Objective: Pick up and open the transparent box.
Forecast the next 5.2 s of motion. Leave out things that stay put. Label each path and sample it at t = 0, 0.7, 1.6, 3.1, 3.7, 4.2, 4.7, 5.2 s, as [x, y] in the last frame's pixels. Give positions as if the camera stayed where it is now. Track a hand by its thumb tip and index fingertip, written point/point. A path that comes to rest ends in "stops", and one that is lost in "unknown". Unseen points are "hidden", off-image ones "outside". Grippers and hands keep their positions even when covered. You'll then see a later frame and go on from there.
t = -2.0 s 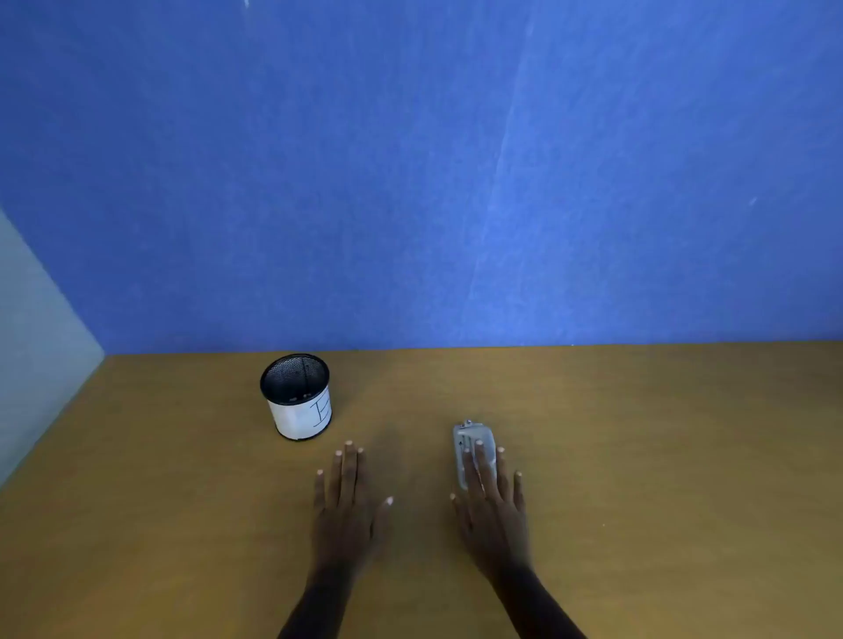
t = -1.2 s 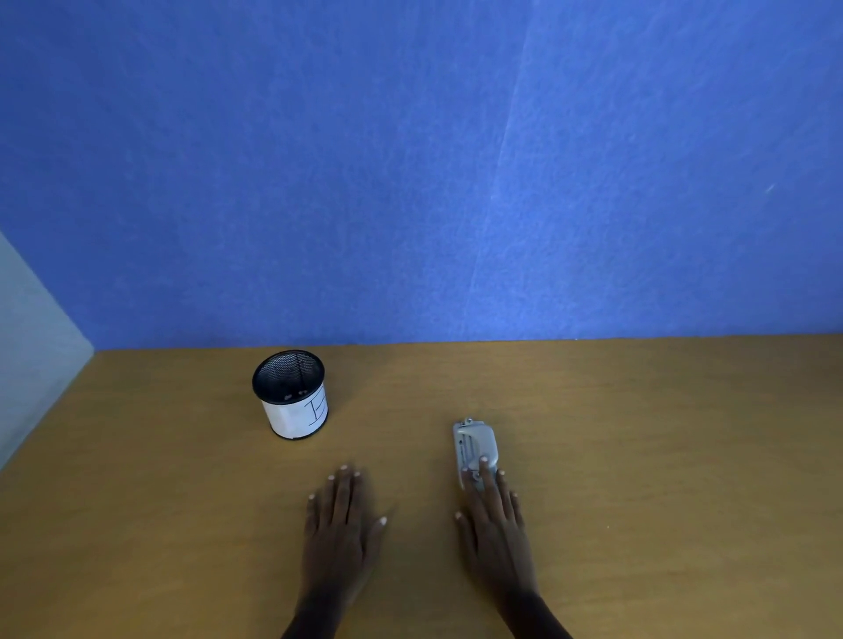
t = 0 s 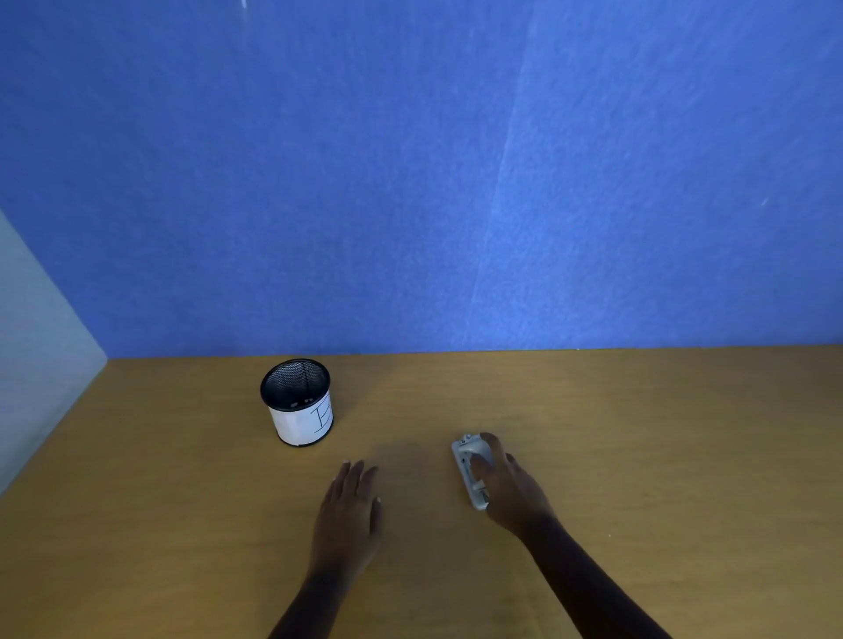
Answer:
grey hole punch: [476, 469] [443, 478] [439, 476] [438, 478] [479, 435] [468, 439] [448, 456] [406, 455]
left hand: [373, 498]/[376, 469] [417, 462]/[421, 453] [406, 447]/[428, 454] [408, 442]/[439, 451] [445, 453]/[465, 443] [441, 463]/[447, 443] [415, 444]/[443, 443] [387, 439]/[415, 437]
right hand: [476, 486]/[470, 448] [459, 494]/[439, 465] [450, 470]/[440, 454] [445, 443]/[424, 439] [489, 406]/[486, 401] [483, 412]/[462, 413] [453, 423]/[431, 428] [439, 477]/[421, 474]

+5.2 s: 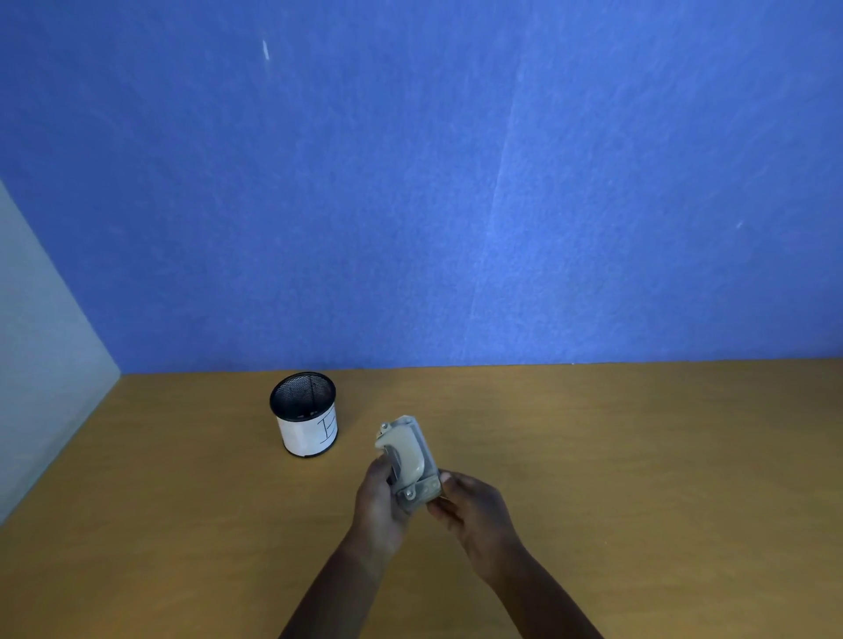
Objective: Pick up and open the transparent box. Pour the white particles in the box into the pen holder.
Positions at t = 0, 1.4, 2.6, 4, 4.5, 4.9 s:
grey hole punch: [408, 461] [438, 485] [426, 473] [471, 440] [491, 477] [492, 480]
left hand: [390, 446]/[417, 445] [423, 469]/[444, 472] [391, 447]/[437, 443] [397, 456]/[426, 430] [369, 444]/[412, 445] [379, 441]/[417, 443]
right hand: [440, 482]/[422, 480] [459, 438]/[445, 444] [435, 443]/[430, 458] [483, 427]/[469, 436] [506, 455]/[504, 459] [508, 459]/[505, 465]

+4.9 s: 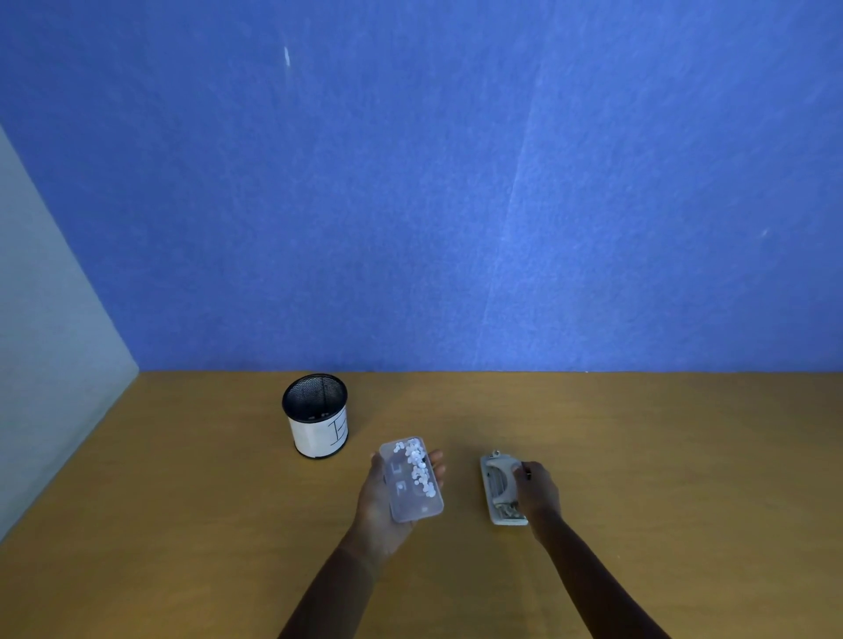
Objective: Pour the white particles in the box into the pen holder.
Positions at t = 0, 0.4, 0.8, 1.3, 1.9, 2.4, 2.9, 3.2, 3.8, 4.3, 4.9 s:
transparent plastic tray: [411, 480] [411, 476] [413, 474] [412, 457] [408, 440] [382, 416] [366, 402] [345, 391] [330, 394] [316, 394] [310, 398]
left hand: [390, 445]/[428, 448] [388, 440]/[428, 443] [383, 442]/[423, 442] [381, 432]/[424, 428] [373, 432]/[394, 433] [340, 429]/[266, 403] [345, 422]/[291, 395] stops
right hand: [520, 468]/[516, 474] [520, 474]/[518, 480] [517, 471]/[529, 462] [441, 447]/[411, 467] [430, 438]/[401, 448] [401, 414]/[379, 423] [383, 395]/[365, 407] [361, 382]/[349, 393] [330, 374]/[336, 381] [313, 374]/[323, 386] [318, 379]/[329, 387]

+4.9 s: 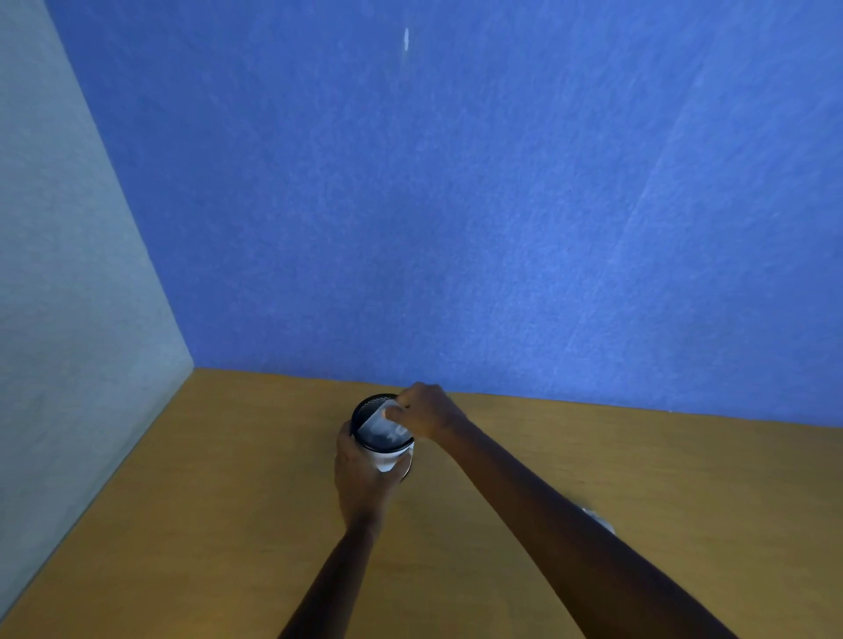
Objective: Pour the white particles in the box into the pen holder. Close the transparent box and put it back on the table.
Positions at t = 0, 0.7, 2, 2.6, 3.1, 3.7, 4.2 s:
grey hole punch: [599, 524] [599, 524] [590, 553] [538, 511] [513, 517] [509, 527] [532, 563]
transparent plastic tray: [386, 426] [410, 408] [498, 520] [504, 531] hidden hidden hidden
left hand: [416, 449]/[358, 418] [411, 456]/[357, 423] [471, 492]/[516, 505] [508, 490]/[533, 499] [487, 485]/[537, 493] [495, 499]/[517, 503] [518, 524]/[535, 539]
right hand: [393, 403]/[410, 417] [436, 410]/[425, 405] [603, 545]/[611, 530] [560, 510]/[549, 498] [535, 515]/[525, 503] [528, 511]/[524, 513] [537, 503]/[526, 494]

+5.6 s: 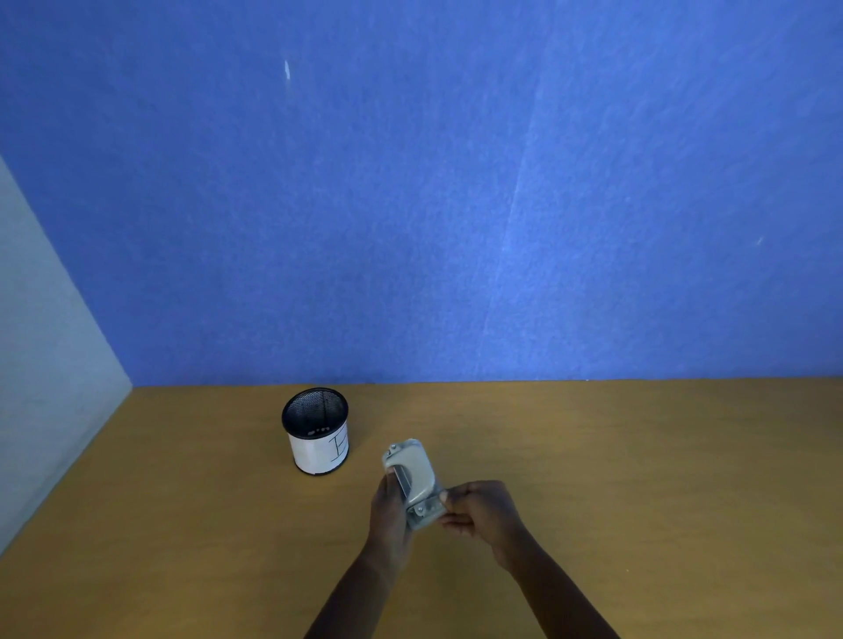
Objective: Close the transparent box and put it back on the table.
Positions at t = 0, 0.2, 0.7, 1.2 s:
grey hole punch: [415, 482] [423, 487] [452, 477] [450, 487]
left hand: [401, 465]/[422, 463] [406, 467]/[424, 471] [435, 507]/[453, 498] [432, 513]/[443, 512]
right hand: [440, 499]/[437, 504] [443, 459]/[427, 467] [451, 470]/[446, 473] [449, 481]/[449, 496]

